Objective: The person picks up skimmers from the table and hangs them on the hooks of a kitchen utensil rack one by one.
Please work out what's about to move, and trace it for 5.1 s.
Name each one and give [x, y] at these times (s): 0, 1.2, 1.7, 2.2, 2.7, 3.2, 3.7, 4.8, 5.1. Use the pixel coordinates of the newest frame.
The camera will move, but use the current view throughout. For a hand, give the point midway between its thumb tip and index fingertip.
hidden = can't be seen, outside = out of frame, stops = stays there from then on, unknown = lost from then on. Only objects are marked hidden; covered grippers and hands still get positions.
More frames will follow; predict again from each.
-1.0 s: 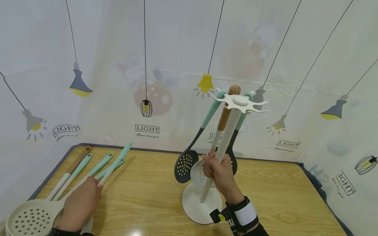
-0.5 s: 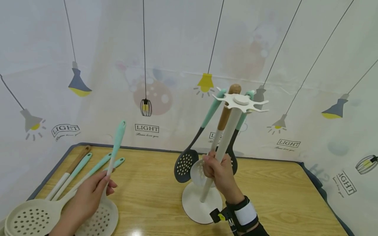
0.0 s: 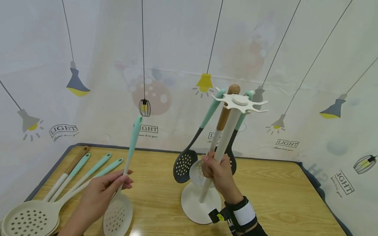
white skimmer with mint handle: [125, 174] [177, 156] [182, 155] [188, 156] [188, 156] [190, 156] stops
left hand: [133, 171] [179, 157] [185, 156] [190, 156] [191, 157] [193, 158] [191, 164] [167, 173] [138, 173]

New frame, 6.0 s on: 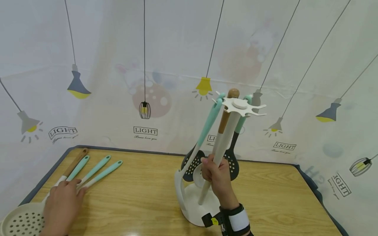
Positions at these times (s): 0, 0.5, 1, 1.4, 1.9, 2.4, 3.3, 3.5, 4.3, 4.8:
white skimmer with mint handle: [72, 195] [72, 195] [74, 193] [79, 188] [93, 180] [115, 185] [141, 182] [145, 182] [152, 181] [167, 181]
left hand: [90, 182] [90, 186] [90, 183] [96, 177] [108, 172] [129, 176] [147, 174] [149, 174] [158, 173] [169, 174]

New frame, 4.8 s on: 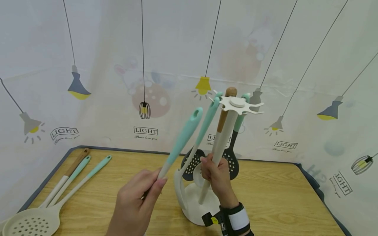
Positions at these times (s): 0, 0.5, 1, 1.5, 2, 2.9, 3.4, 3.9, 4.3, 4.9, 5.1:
white skimmer with mint handle: [159, 179] [174, 175] [179, 172] [181, 172] [185, 170] [195, 171] stops
left hand: [168, 173] [181, 171] [186, 167] [189, 166] [191, 164] [199, 173] [198, 175] [194, 177] [186, 176] [151, 178] [134, 179]

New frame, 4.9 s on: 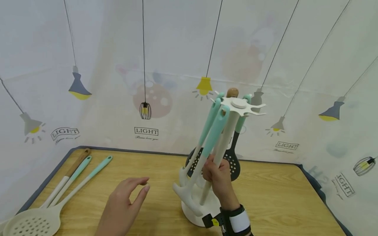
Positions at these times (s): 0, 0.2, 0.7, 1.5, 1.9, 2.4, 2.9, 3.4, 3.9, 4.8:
white skimmer with mint handle: [71, 193] [71, 193] [71, 193] [71, 193] [71, 193] [71, 193] [70, 195] [71, 195] [73, 194] [80, 187]
left hand: [152, 179] [135, 180] [106, 187] [84, 197] [83, 199] [81, 197] [79, 199] [79, 197] [80, 196] [86, 185]
right hand: [206, 163] [206, 163] [206, 163] [206, 163] [206, 162] [207, 162] [209, 169] [212, 171] stops

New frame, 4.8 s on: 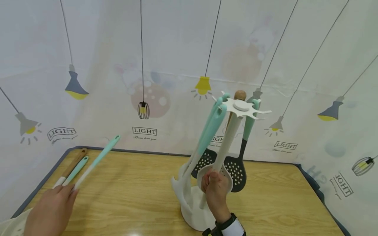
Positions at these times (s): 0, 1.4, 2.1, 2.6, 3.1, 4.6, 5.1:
white skimmer with mint handle: [74, 189] [94, 184] [116, 188] [125, 189] [141, 190] [178, 186] [180, 186]
left hand: [83, 186] [105, 180] [124, 186] [133, 188] [148, 185] [183, 182] [183, 181]

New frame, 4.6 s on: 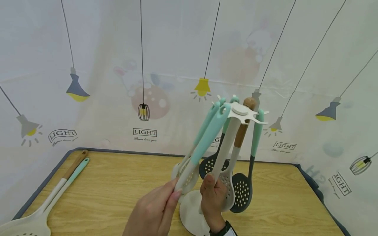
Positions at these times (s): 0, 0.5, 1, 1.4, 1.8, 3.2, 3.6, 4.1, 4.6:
white skimmer with mint handle: [178, 186] [181, 186] [181, 186] [183, 183] [187, 183] [191, 182] [193, 181] stops
left hand: [183, 182] [184, 181] [186, 182] [186, 181] [190, 180] [193, 184] [191, 180] [173, 179] [145, 179]

